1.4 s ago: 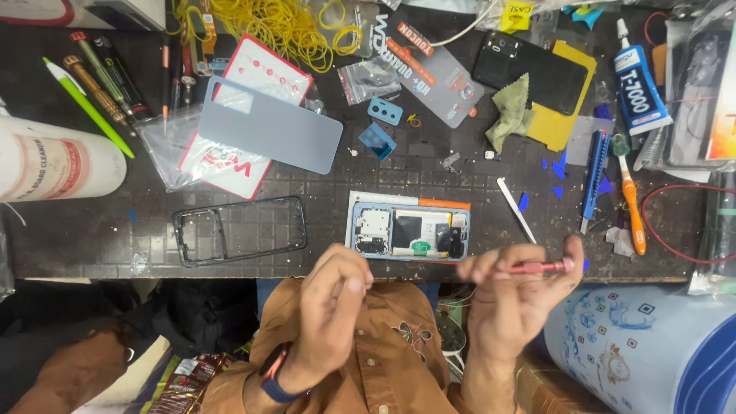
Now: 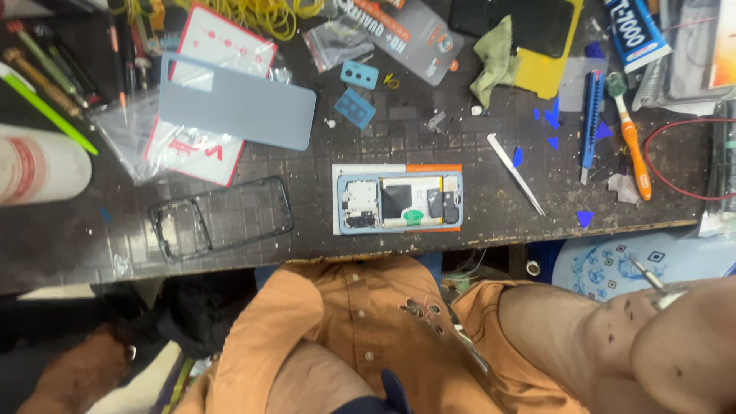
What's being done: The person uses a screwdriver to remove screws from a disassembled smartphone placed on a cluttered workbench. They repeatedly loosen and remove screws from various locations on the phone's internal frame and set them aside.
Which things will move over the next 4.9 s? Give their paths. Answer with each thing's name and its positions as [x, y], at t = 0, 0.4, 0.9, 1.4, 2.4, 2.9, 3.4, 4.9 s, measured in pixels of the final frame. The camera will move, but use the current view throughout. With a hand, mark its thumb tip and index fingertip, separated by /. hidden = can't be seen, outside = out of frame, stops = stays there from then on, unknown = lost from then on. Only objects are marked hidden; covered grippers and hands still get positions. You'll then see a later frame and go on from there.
red precision screwdriver: [665, 292] [679, 268] [666, 267] [577, 261] [484, 254] [477, 262] [475, 269] [413, 170]
left hand: [447, 364]/[432, 354] [439, 329]/[432, 324] [436, 345]/[431, 343] [422, 331]/[419, 333] [364, 257]/[384, 272] [371, 258]/[390, 268] [371, 257]/[390, 264] [387, 231]/[359, 200]
right hand: [634, 383]/[731, 391] [614, 363]/[704, 373] [620, 354]/[712, 365] [581, 316]/[662, 320] [447, 265]/[568, 223] [431, 263]/[561, 238] [426, 265]/[550, 251] [395, 178]/[439, 150]

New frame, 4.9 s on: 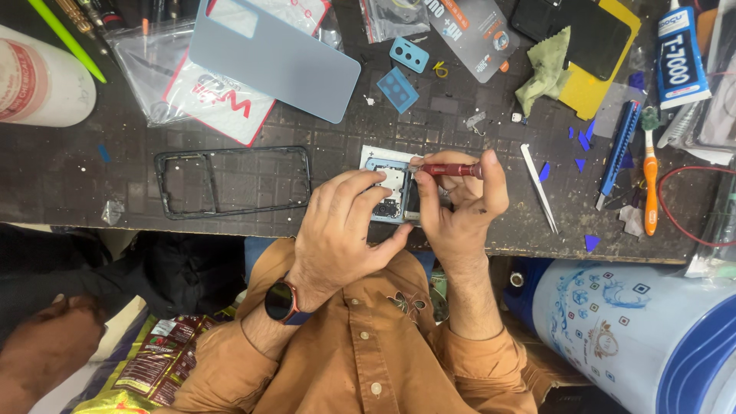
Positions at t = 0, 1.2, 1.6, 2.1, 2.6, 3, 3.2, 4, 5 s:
red precision screwdriver: [446, 169] hidden hidden hidden [420, 170] hidden hidden hidden hidden
left hand: [404, 225]/[384, 190] [403, 224]/[386, 175] [403, 224]/[391, 166] stops
right hand: [421, 173]/[484, 155] [422, 172]/[427, 160] [405, 177]/[450, 162] [414, 174]/[449, 146] [406, 178]/[438, 150] [409, 173]/[411, 158] [412, 178]/[431, 164] [414, 170]/[454, 152] [417, 172]/[447, 148]

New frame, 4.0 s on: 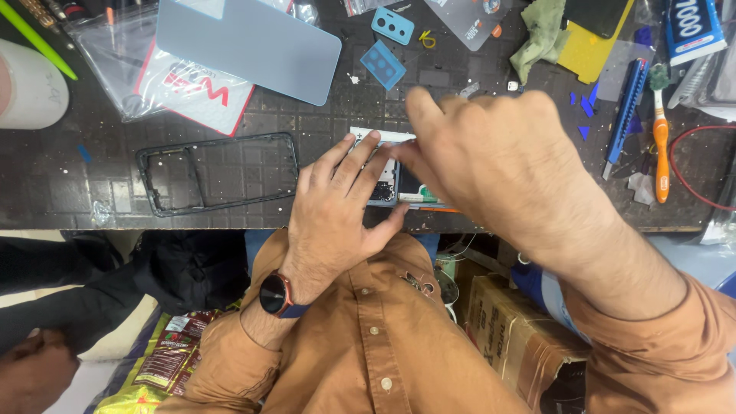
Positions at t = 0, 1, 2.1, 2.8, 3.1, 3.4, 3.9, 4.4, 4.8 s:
red precision screwdriver: hidden hidden [415, 140] [416, 140] [417, 140] [423, 141] [423, 145] [411, 140] [439, 85]
right hand: [405, 147]/[446, 125] [408, 149]/[438, 122] [408, 150]/[444, 120] [408, 152]/[445, 126] [413, 151]/[437, 123] [411, 150]/[443, 125] [412, 153]/[446, 127] [417, 153]/[424, 123] [415, 103]/[461, 41]

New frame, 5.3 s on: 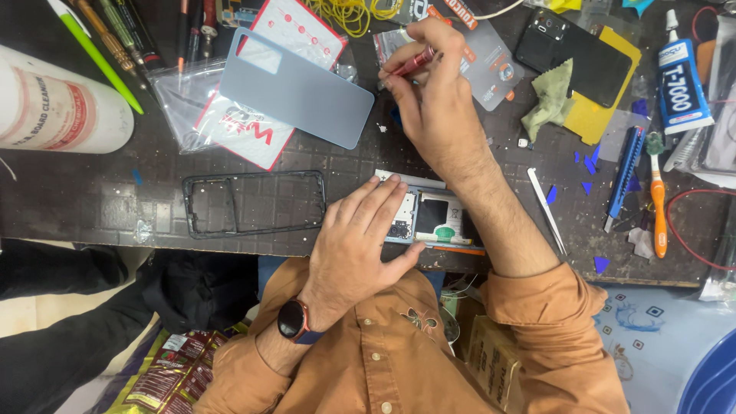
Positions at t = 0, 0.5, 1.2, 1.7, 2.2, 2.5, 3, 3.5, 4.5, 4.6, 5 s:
red precision screwdriver: [412, 64] [456, 73] [455, 189] [453, 189] [453, 187] [453, 188] [454, 186] [417, 210] [403, 199] stops
left hand: [418, 244]/[401, 183] [418, 245]/[395, 179] [417, 248]/[344, 162] [416, 250]/[353, 162] [416, 250]/[357, 162] stops
right hand: [393, 77]/[418, 37] [427, 82]/[482, 43] [429, 194]/[485, 170] [428, 193]/[479, 168] [427, 194]/[475, 167] [428, 193]/[476, 168] [428, 191]/[475, 168] [401, 210]/[424, 200] [396, 208]/[426, 198] [404, 211]/[426, 197] [398, 201]/[426, 183]

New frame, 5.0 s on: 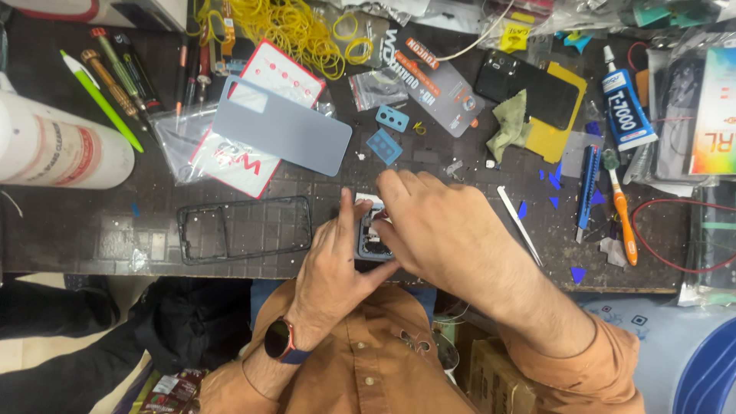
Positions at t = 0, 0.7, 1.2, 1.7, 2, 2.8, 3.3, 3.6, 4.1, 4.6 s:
red precision screwdriver: [382, 217] [390, 213] [387, 223] [383, 223] [382, 224] [437, 165] [445, 122] [448, 122] [453, 198] [467, 190]
left hand: [399, 263]/[341, 186] [402, 265]/[342, 186] [400, 264]/[342, 188] [399, 263]/[341, 187] [396, 263]/[340, 187] [399, 263]/[343, 187] [400, 265]/[343, 189] [401, 266]/[344, 187] [377, 218]/[380, 197] [371, 194]/[384, 199]
right hand: [375, 222]/[399, 204] [382, 222]/[412, 203] [390, 231]/[415, 220] [381, 230]/[413, 225] [389, 233]/[409, 226] [415, 175]/[444, 139] [426, 124]/[454, 101] [428, 122]/[460, 101] [438, 195]/[484, 166] [459, 190]/[501, 164]

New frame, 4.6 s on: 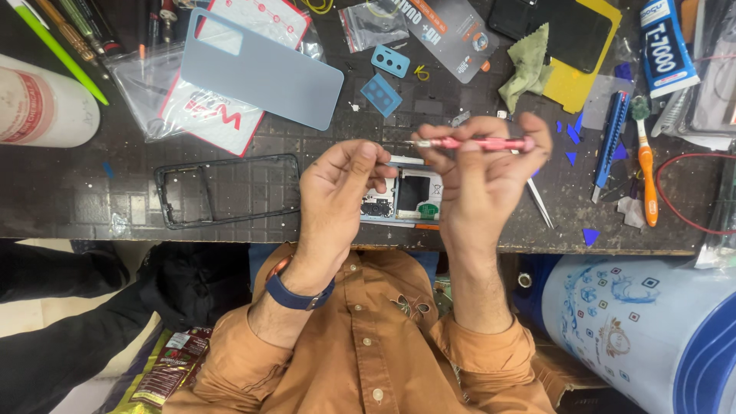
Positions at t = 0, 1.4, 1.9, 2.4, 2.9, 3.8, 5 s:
red precision screwdriver: [476, 144] [476, 175] [483, 183] [480, 204] [512, 204] [496, 251] [508, 252]
left hand: [368, 150]/[383, 154] [399, 122]/[388, 120] [432, 142]/[427, 131] [429, 176]/[429, 173] [420, 189]/[430, 202] [435, 218]/[424, 232] [437, 233]/[434, 227]
right hand: [467, 143]/[516, 112] [435, 165]/[444, 162] [443, 165]/[453, 160] [435, 180]/[446, 178] [472, 192]/[479, 194] [450, 242]/[458, 226] [462, 224]/[474, 227]

